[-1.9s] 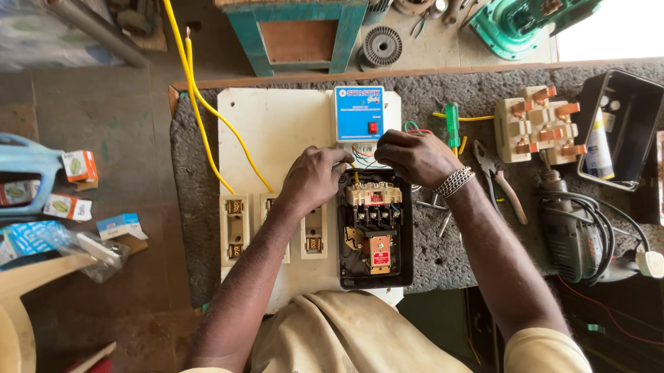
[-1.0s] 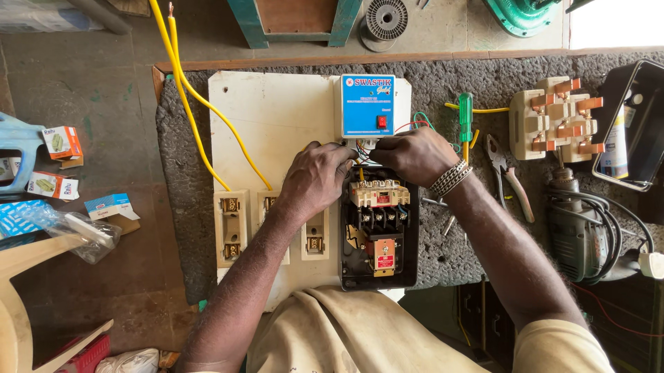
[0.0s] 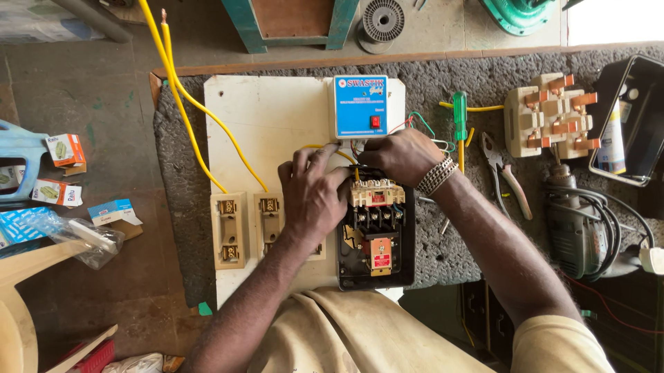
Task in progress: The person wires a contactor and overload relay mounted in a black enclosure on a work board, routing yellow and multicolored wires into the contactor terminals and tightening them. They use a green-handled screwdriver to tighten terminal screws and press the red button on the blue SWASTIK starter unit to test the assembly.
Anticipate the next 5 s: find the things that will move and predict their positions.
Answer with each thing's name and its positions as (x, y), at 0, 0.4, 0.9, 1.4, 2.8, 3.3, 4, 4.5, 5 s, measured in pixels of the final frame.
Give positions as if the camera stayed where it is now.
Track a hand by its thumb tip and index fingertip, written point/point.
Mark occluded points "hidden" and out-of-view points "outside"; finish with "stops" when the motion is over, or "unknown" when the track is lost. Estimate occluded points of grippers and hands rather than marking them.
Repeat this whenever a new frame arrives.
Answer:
thin red wire: (398, 125) (402, 125) (396, 122) (402, 132) (408, 147) (406, 151) (405, 151) (409, 152) (374, 167)
left hand: (336, 189)/(339, 177) (338, 185)/(334, 190) (337, 184)/(340, 186) (338, 190)/(340, 191) (341, 186)/(342, 193) (345, 195)/(343, 198) (343, 183)/(340, 193) (339, 188)/(339, 194) (341, 200)/(339, 204)
right hand: (370, 164)/(359, 162) (362, 166)/(356, 163) (361, 169)/(352, 162) (380, 185)/(362, 163) (378, 187)/(366, 167) (377, 191)/(366, 170) (382, 187)/(367, 168) (392, 180)/(374, 166) (417, 167)/(398, 162)

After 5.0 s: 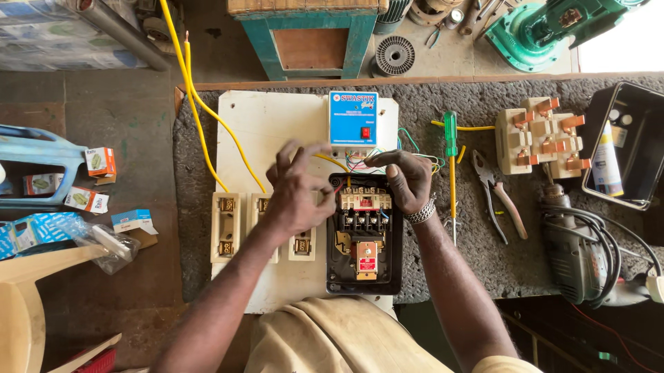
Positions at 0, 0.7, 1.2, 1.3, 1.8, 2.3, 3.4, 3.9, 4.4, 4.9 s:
thin red wire: (353, 169) (349, 152) (340, 150) (336, 153) (324, 176) (317, 157) (326, 154) (326, 155) (342, 148) hidden
left hand: (324, 201)/(321, 203) (339, 156)/(341, 146) (331, 155)/(336, 148) (331, 157)/(333, 151) (318, 172)/(321, 167) (305, 160)/(307, 161) (313, 163)/(311, 163) (313, 160)/(321, 148) (324, 159)/(325, 158) (341, 167)/(330, 168)
right hand: (389, 166)/(375, 164) (358, 165)/(358, 146) (347, 153)/(350, 147) (342, 156)/(346, 151) (330, 179)/(335, 179) (324, 187)/(319, 176) (324, 182)/(328, 170) (341, 164)/(338, 146) (348, 187)/(358, 141) (359, 179)/(388, 150)

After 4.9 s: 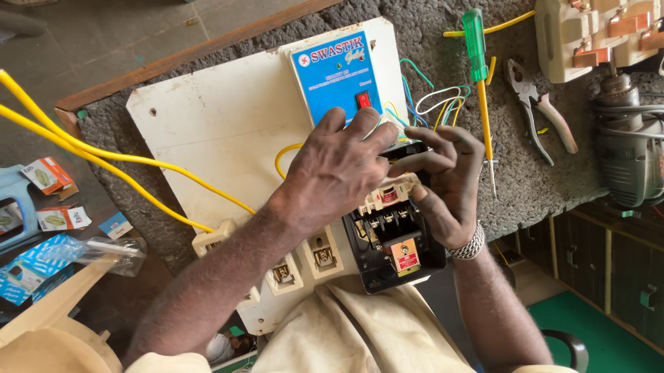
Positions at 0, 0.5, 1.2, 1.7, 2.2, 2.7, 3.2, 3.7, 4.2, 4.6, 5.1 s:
left hand: (373, 170)/(357, 174) (374, 165)/(354, 169) (377, 168)/(365, 164) (378, 170)/(364, 166) (373, 171)/(364, 168) (375, 173)/(363, 178) (374, 161)/(368, 158) (380, 163)/(369, 167) (371, 164)/(362, 163) stops
right hand: (410, 191)/(437, 130) (428, 190)/(448, 138) (429, 181)/(439, 140) (428, 177)/(431, 145) (425, 177)/(423, 152) (425, 177)/(424, 154) (426, 172)/(424, 153) (442, 169)/(442, 145) (489, 125)/(497, 111) (478, 94)/(490, 64) (471, 96)/(491, 64)

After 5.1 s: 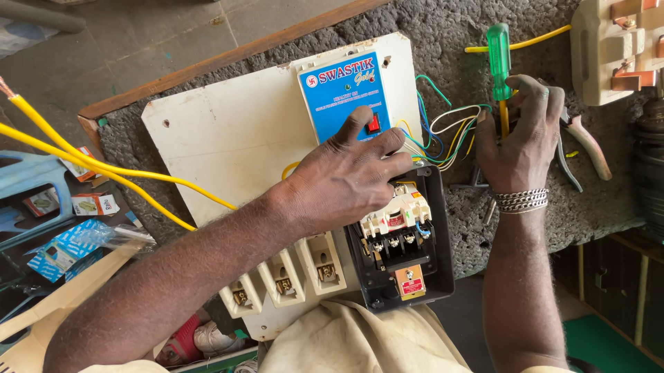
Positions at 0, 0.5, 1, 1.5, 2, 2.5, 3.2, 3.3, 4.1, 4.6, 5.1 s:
thin red wire: hidden (392, 159) (378, 168) (361, 186) (366, 188) (362, 199) (352, 207) (352, 206) (364, 200) (366, 194) (369, 188)
left hand: (371, 192)/(359, 191) (378, 187)/(358, 199) (364, 186)/(379, 176) (352, 220)/(360, 201) (349, 225)/(357, 206) (344, 228)/(352, 208) (344, 235)/(346, 213) (345, 238)/(348, 214) (351, 233)/(350, 211) (350, 235)/(351, 209) (335, 188)/(330, 181)
right hand: (489, 120)/(512, 89) (485, 141)/(498, 119) (381, 198)/(375, 164) (376, 194)/(375, 181) (382, 202)/(379, 190) (381, 208)/(373, 196) (375, 209)/(363, 197) (375, 210)/(365, 200) (383, 209)/(375, 196) (383, 210)/(380, 194) (387, 207)/(385, 195)

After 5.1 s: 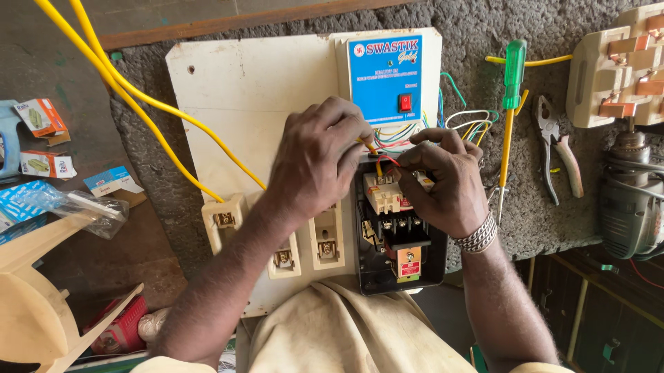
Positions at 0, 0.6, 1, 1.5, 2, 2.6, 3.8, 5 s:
thin red wire: (388, 157) (389, 153) (392, 150) (388, 155) (390, 155) (390, 156) (386, 159) (376, 169)
left hand: (361, 148)/(361, 138) (370, 190)/(367, 178) (367, 193)/(373, 175) (363, 193)/(374, 172) (363, 195)/(373, 175) (363, 194)/(374, 177) (363, 196)/(373, 179) (360, 198)/(371, 177)
right hand: (402, 178)/(403, 165) (399, 172)/(404, 163) (400, 169)/(407, 161) (399, 170)/(404, 160) (400, 169)/(403, 156) (397, 169)/(403, 159) (396, 172)/(399, 160) (395, 178)/(389, 167)

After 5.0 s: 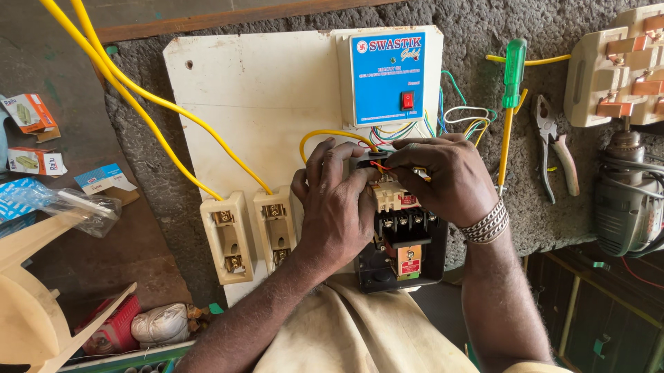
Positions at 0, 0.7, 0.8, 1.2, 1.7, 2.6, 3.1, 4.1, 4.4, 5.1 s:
thin red wire: (379, 167) (376, 172) (375, 174) (372, 173) (373, 172) (373, 174) (366, 177) (372, 175) (374, 175) (377, 172)
left hand: (362, 196)/(373, 175) (365, 196)/(372, 178) (366, 197)/(372, 178) (364, 199)/(372, 175) (361, 201)/(370, 179) (364, 200)/(367, 178) (362, 204)/(366, 181) (358, 208)/(364, 185) (352, 212)/(362, 185) (357, 209)/(362, 184)
right hand: (397, 176)/(392, 165) (392, 174)/(388, 165) (394, 176)/(386, 165) (390, 179)/(380, 163) (392, 179)/(384, 170) (389, 177)/(384, 170) (385, 184)/(376, 170) (390, 185)/(372, 173) (390, 181)/(373, 171) (393, 181)/(379, 173)

